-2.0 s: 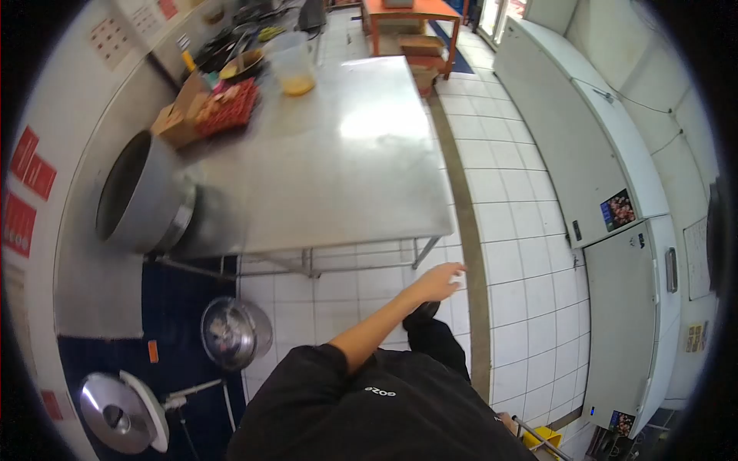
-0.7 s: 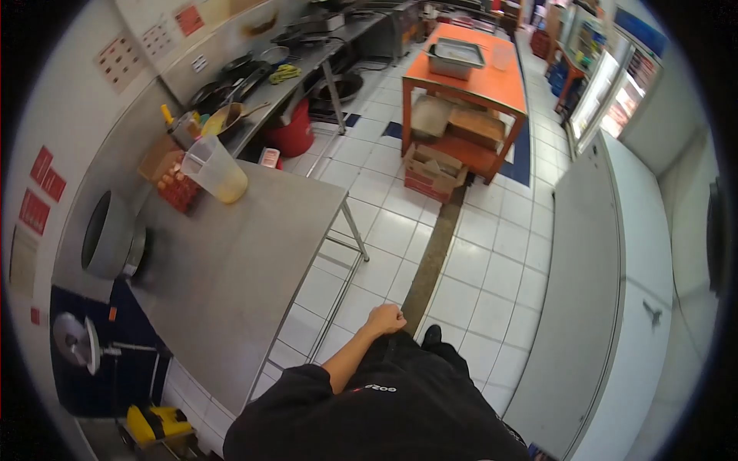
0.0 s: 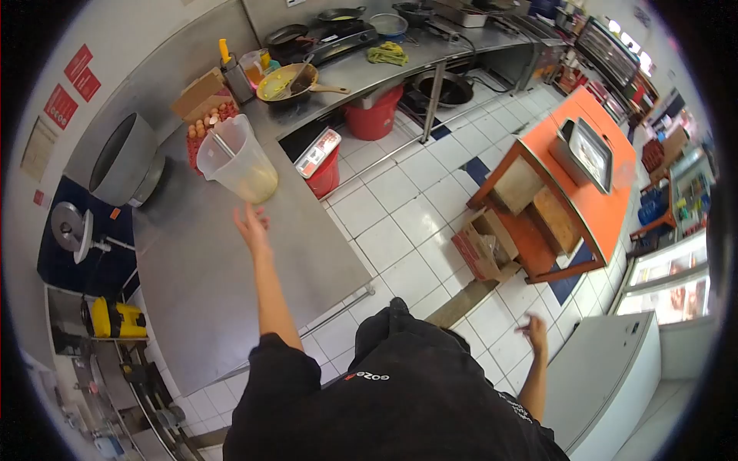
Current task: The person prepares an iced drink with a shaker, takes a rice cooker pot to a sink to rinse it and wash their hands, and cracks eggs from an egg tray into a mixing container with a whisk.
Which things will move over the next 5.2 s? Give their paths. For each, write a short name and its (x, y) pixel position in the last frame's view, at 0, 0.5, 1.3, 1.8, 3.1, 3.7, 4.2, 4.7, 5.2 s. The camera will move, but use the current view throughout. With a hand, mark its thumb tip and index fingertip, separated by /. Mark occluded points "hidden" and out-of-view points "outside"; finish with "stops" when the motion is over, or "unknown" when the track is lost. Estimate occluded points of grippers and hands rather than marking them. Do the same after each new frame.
translucent plastic pitcher: (239, 161) (235, 160) (236, 167) (236, 170) (222, 167) stops
metal whisk: (224, 145) (230, 136) (232, 152) (231, 167) (222, 164) stops
brown egg: hidden hidden hidden (213, 113) (210, 135) (213, 145) (207, 149) (201, 118) (205, 127)
left hand: (246, 202)/(240, 206) (213, 169)/(213, 179) (239, 174)/(231, 189) (233, 170)/(228, 186) (215, 133)/(198, 131) (216, 139)/(202, 141) (206, 136)/(197, 145) (217, 132)/(206, 140) (221, 136)/(213, 143)
right hand: (531, 313)/(523, 313) (505, 265)/(502, 270) (316, 122)/(312, 125) (212, 110)/(207, 112) (208, 131)/(202, 137) (213, 132)/(208, 149) (214, 139)/(199, 144) (204, 122)/(195, 119) (200, 136)/(195, 134)

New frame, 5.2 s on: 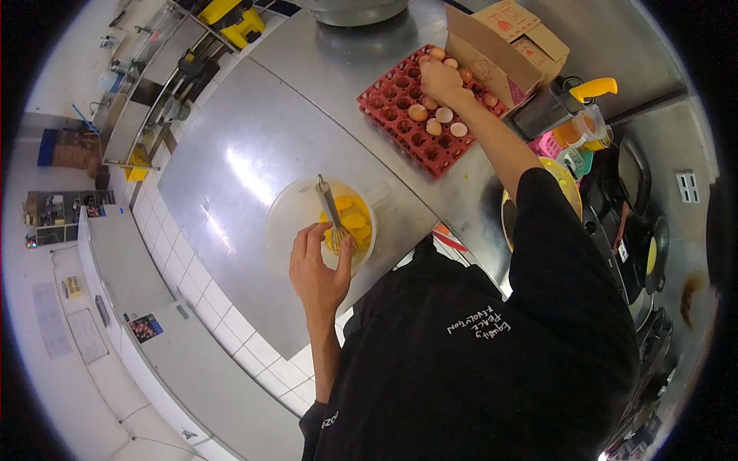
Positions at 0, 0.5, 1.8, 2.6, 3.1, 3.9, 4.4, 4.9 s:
brown egg: (427, 83) (368, 184) (306, 230) (420, 99) stops
brown egg: (440, 72) (440, 72) (440, 72) (439, 71) (391, 121) (320, 236) (321, 234) (303, 229)
left hand: (345, 238)/(329, 225) (343, 240)/(330, 229) (303, 250)/(288, 238) (334, 238)/(322, 230) (329, 237)/(319, 233) (322, 252)/(301, 233) (323, 249)/(305, 230) (306, 248)/(297, 226)
right hand: (423, 84)/(425, 71) (360, 200)/(348, 180) (324, 230)/(299, 202) (439, 72)/(438, 56) (391, 107)/(375, 110) (320, 244)/(308, 231) (326, 245)/(310, 234) (318, 235)/(310, 222)

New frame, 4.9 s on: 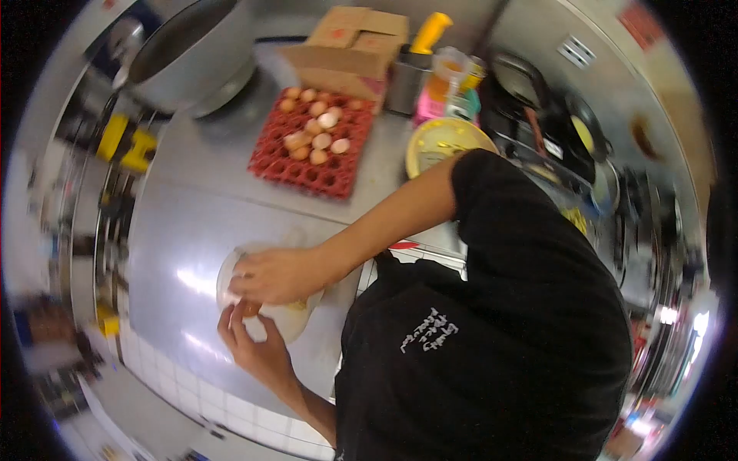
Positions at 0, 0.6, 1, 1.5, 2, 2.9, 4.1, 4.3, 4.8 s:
brown egg: (248, 302) (273, 181) (335, 161) stops
brown egg: (355, 105) (355, 105) (342, 114) (339, 107) (280, 250) (264, 275) (329, 131) (344, 117) (343, 130)
left hand: (257, 316)/(238, 301) (260, 289)/(245, 282) (271, 284)/(254, 277) (266, 286)/(251, 279) (273, 290)/(254, 280) (246, 312)/(240, 303) (264, 284)/(239, 263) (271, 282)/(250, 265) (268, 284)/(248, 267)
right hand: (260, 300)/(249, 293) (274, 194)/(257, 181) (335, 131)/(328, 118) (329, 102)/(319, 106) (282, 266)/(261, 263) (269, 295)/(249, 282) (317, 145)/(322, 126) (332, 123)/(334, 107) (333, 106)/(332, 98)

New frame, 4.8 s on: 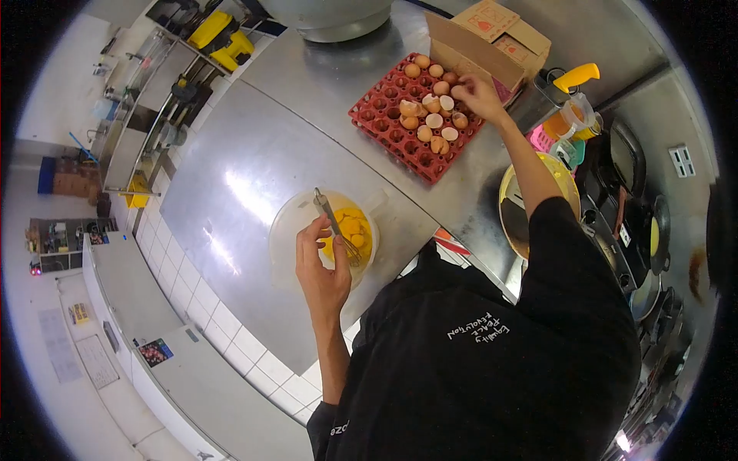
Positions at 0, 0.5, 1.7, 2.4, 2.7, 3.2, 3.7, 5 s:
brown egg: (460, 91) (360, 212) (307, 219) (438, 124) hidden hidden hidden hidden
brown egg: (441, 88) (441, 88) (441, 88) (441, 88) (442, 87) (441, 71) (358, 218) (416, 112)
left hand: (336, 237)/(325, 214) (334, 240)/(325, 217) (297, 265)/(287, 253) (347, 240)/(332, 227) (346, 238)/(330, 225) (339, 239)/(324, 227) (342, 242)/(326, 229) (341, 247)/(325, 230)
right hand: (458, 93)/(459, 84) (358, 224)/(344, 206) (333, 233)/(304, 211) (442, 132)/(435, 110) (438, 83)/(440, 72) (429, 66)/(432, 69) (362, 234)/(344, 221) (408, 132)/(405, 104)

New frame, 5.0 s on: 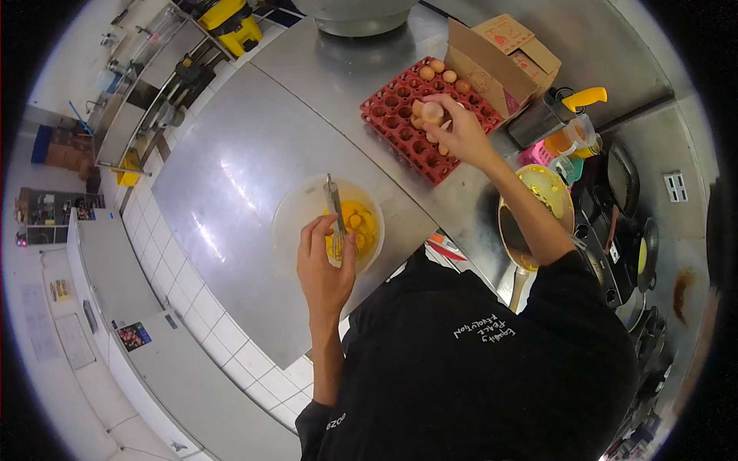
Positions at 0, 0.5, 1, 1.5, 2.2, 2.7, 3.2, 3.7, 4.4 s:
brown egg: (462, 86) (461, 84) (376, 200) (333, 229) (322, 237) (345, 204) hidden hidden hidden
brown egg: (450, 76) (450, 76) (450, 76) (450, 76) (450, 76) (450, 76) (450, 75) (409, 107) (335, 220)
left hand: (350, 235)/(335, 216) (347, 231)/(333, 216) (350, 236)/(335, 218) (333, 245)/(320, 224) (330, 248)/(316, 232) (344, 225)/(320, 204) (358, 225)/(343, 209) (355, 224)/(339, 209) (337, 236)/(320, 216)
right hand: (424, 130)/(424, 103) (459, 81)/(465, 73) (378, 218)/(362, 197) (340, 242)/(326, 224) (346, 240)/(326, 225) (353, 226)/(329, 198) (444, 79)/(447, 65) (405, 106)/(396, 104) (345, 232)/(327, 214)

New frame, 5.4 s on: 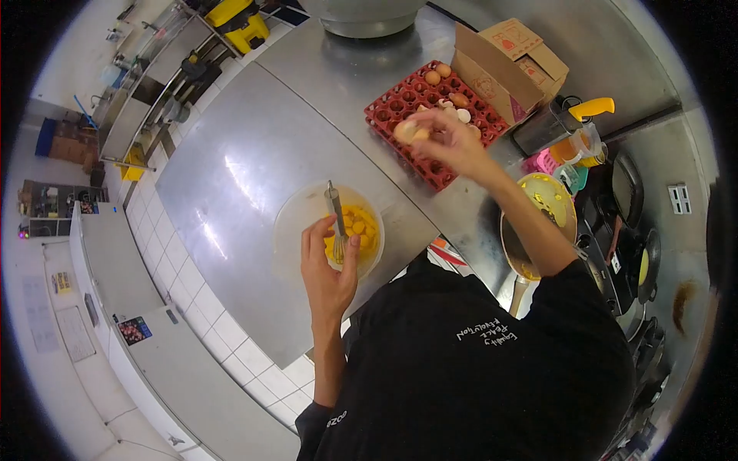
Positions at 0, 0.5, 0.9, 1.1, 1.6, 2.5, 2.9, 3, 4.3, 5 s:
brown egg: (432, 77) (431, 76) (421, 79) (384, 183) (342, 228) (370, 187) (429, 93) stops
brown egg: (443, 70) (443, 70) (443, 70) (443, 70) (443, 70) (443, 70) (440, 67) (439, 66) (334, 234) (328, 231)
left hand: (354, 237)/(336, 218) (358, 236)/(344, 219) (355, 237)/(342, 220) (356, 238)/(343, 221) (342, 245)/(326, 221) (349, 235)/(327, 213) (363, 242)/(348, 225) (364, 240)/(347, 224) (343, 249)/(324, 225) (326, 248)/(313, 231)
right hand: (417, 144)/(409, 121) (428, 83)/(427, 69) (422, 70)/(409, 70) (383, 193)/(364, 175) (342, 241)/(332, 221) (364, 221)/(348, 189) (426, 83)/(431, 67) (434, 72)/(439, 60) (345, 247)/(327, 224) (355, 233)/(328, 214)

